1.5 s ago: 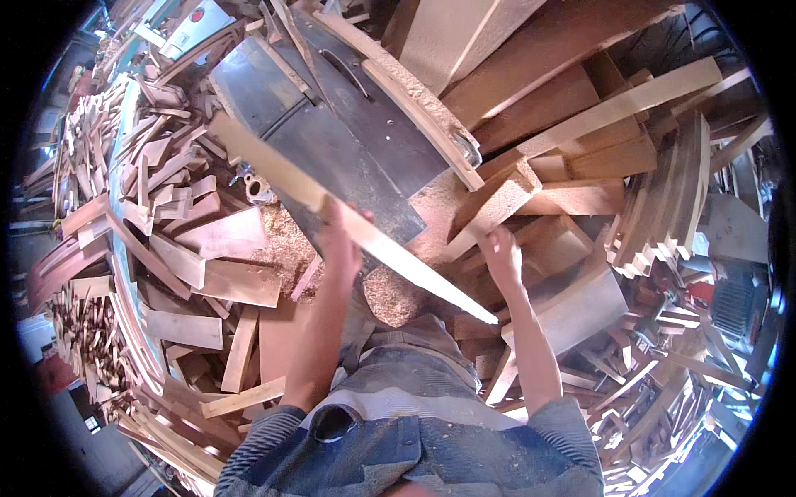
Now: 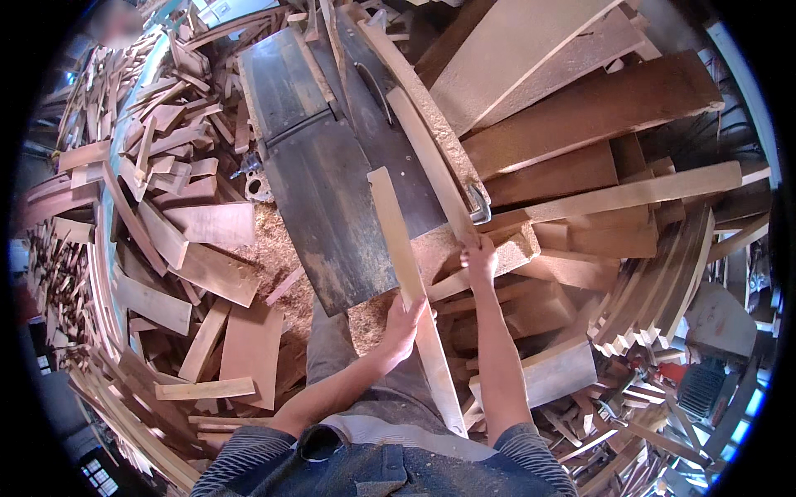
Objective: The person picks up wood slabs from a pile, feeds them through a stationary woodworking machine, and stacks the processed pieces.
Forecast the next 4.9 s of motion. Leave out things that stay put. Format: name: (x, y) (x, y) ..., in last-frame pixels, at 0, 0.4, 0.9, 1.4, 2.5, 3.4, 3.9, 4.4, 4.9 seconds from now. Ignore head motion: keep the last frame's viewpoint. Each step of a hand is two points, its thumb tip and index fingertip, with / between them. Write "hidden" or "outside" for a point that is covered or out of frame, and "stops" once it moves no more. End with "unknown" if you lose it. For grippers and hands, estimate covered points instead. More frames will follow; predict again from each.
long pale wooden plank: (414, 296) (424, 288) (454, 256) (456, 234) (449, 219) (442, 196) (433, 183) (420, 166) (411, 148)
left hand: (422, 295)/(422, 294) (421, 276)/(426, 275) (446, 237)/(441, 237) (447, 217)/(443, 214) (436, 194)/(433, 188) (436, 194)/(434, 189) (440, 207)/(438, 202) (426, 185)/(425, 177) (418, 169)/(414, 161)
right hand: (464, 237)/(465, 239) (492, 248)/(474, 251) (508, 382)/(505, 385) (521, 360)/(517, 365) (514, 348)/(513, 350) (506, 323)/(504, 328) (496, 296)/(495, 312) (485, 274)/(484, 291) (477, 260)/(479, 278)

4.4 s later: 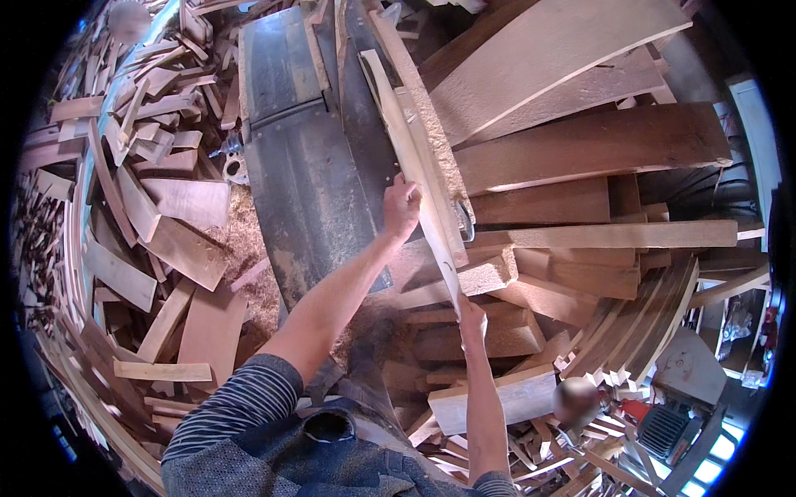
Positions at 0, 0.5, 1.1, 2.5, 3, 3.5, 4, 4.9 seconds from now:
long pale wooden plank: (414, 174) (408, 153) (405, 148) (397, 122) (393, 110) (390, 95) (405, 102) (543, 279)
left hand: (418, 195)/(417, 187) (411, 176)/(410, 167) (414, 178)/(414, 170) (431, 207)/(420, 221) (426, 186)/(414, 201) (418, 160)/(413, 175) (440, 176)/(434, 198) (435, 349)/(421, 340)
right hand: (462, 296)/(457, 312) (456, 280)/(454, 298) (463, 318)/(460, 322) (439, 269)/(433, 274) (433, 247)/(426, 250) (427, 219)/(422, 223) (464, 205)/(452, 210) (471, 427)/(457, 427)

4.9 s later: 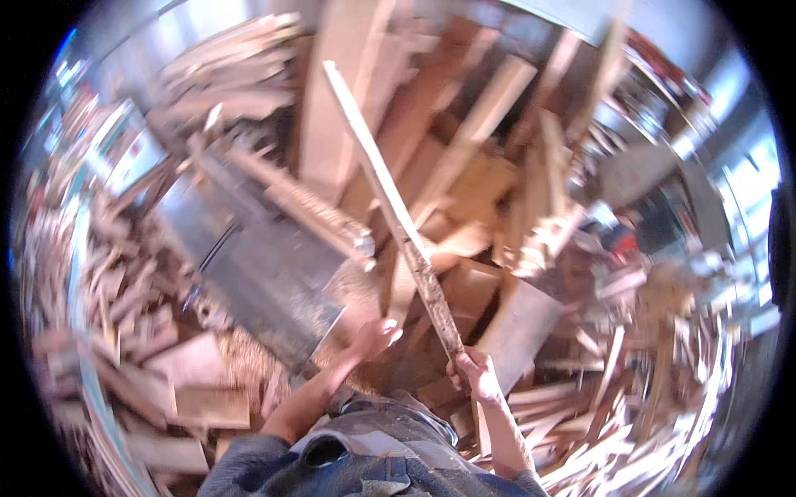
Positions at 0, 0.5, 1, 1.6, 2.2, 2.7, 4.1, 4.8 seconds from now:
long pale wooden plank: (400, 224) (630, 303) hidden hidden hidden hidden hidden hidden
short narrow wooden batten: hidden hidden hidden (306, 232) (336, 305) (325, 321) (328, 326) (324, 318)
bunch of thin tapered wood offcuts: (205, 192) (205, 192) (205, 192) (205, 192) (205, 192) (205, 192) (207, 193) (161, 198)
left hand: (400, 332)/(390, 335) (405, 372)/(394, 370) (393, 360)/(387, 355) (309, 408)/(309, 408) (342, 448)/(341, 449) (291, 436)/(291, 435) (209, 181)/(195, 171) (168, 202)/(167, 188)
right hand: (458, 355)/(450, 365) (535, 413)/(537, 404) (660, 417)/(655, 418) (357, 265)/(366, 253) (389, 345)/(399, 339) (378, 347)/(379, 352) (346, 354)/(373, 348) (346, 344)/(366, 341)

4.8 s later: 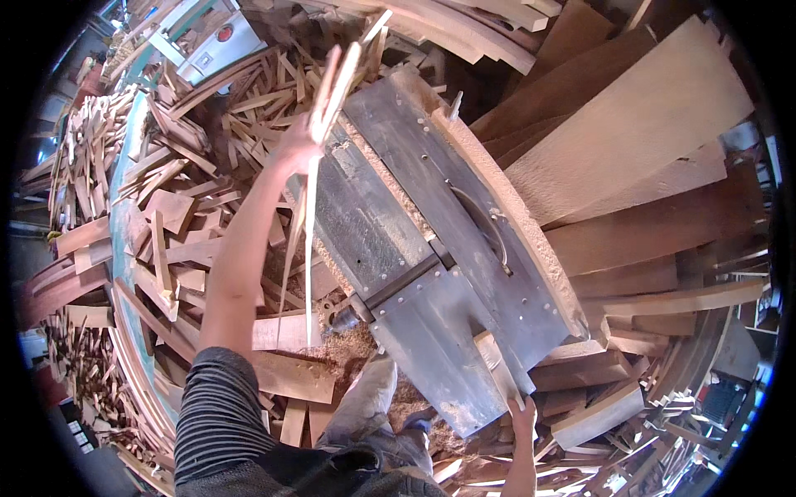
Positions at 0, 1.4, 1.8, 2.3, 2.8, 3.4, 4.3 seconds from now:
short narrow wooden batten: (500, 370) (504, 394) stops
bunch of thin tapered wood offcuts: (313, 155) outside hidden hidden hidden hidden hidden
left hand: (318, 152)/(313, 122) outside (496, 468)/(511, 445) (428, 457)/(436, 441) (350, 470)/(344, 463) (369, 438)/(367, 434) (439, 486)/(438, 485)
right hand: (510, 400)/(521, 394) outside unknown

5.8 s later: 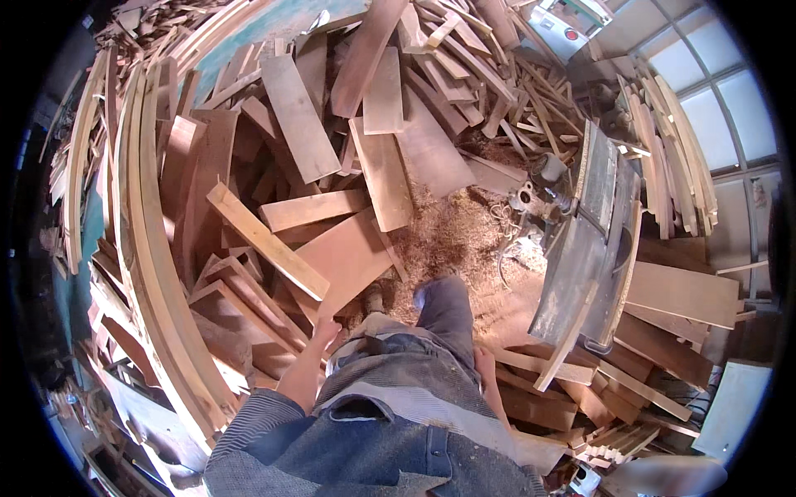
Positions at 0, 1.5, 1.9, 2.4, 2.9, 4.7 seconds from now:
short wide wooden board: (383, 175) (383, 175) (383, 175) (383, 175) (383, 175) (391, 161)
left hand: (339, 326)/(337, 318) (171, 274)/(138, 260) (170, 272)/(137, 260) (168, 273)/(135, 260) (160, 290)/(129, 280) (159, 305)/(128, 295)
right hand: (474, 348)/(471, 346) (475, 312)/(475, 311) (472, 305)/(473, 301) (468, 300)/(469, 299) (472, 265)/(471, 267) (405, 168)/(406, 175)

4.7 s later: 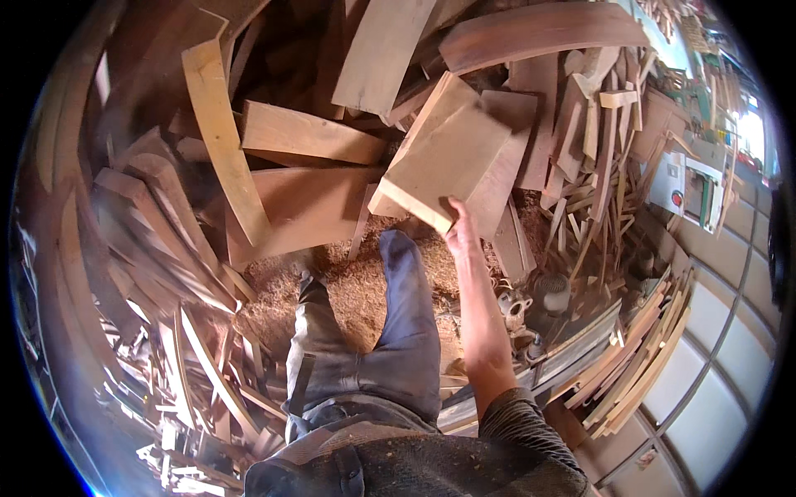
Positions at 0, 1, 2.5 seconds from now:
short wide wooden board: (442, 155) (407, 203) (360, 168)
left hand: (63, 187)/(35, 169) (72, 161)/(42, 141) (76, 158)/(43, 136)
right hand: (449, 196)/(443, 198) (398, 278)/(403, 278) (394, 352)/(402, 343)

